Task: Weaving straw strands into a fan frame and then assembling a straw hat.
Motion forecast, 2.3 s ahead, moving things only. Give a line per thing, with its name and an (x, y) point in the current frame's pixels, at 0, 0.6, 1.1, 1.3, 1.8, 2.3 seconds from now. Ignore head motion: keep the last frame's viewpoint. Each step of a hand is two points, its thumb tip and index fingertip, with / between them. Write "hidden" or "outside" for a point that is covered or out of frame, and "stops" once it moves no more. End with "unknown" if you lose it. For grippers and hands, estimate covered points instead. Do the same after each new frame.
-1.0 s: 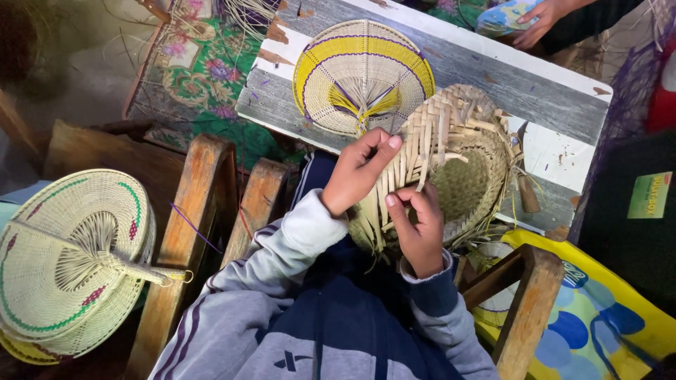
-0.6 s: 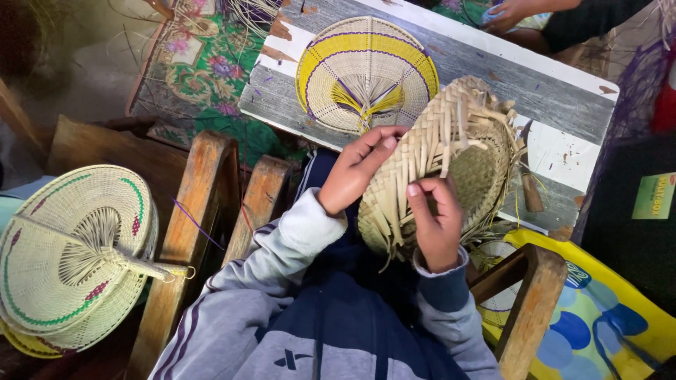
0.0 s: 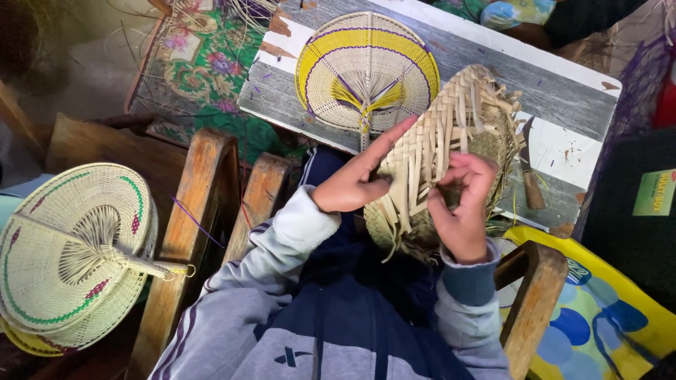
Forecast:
woven straw hat: (444, 160) (446, 159) (452, 145) (503, 84) (520, 50) hidden
left hand: (389, 178)/(413, 116) (396, 182)/(413, 120) (416, 136)/(424, 85) (447, 77)/(440, 25) (465, 75)/(458, 78) (396, 149)/(400, 130)
right hand: (431, 188)/(457, 157) (404, 188)/(448, 146) (434, 181)/(483, 156) (469, 206)/(509, 203) (418, 220)/(424, 213) (422, 220)/(423, 217)

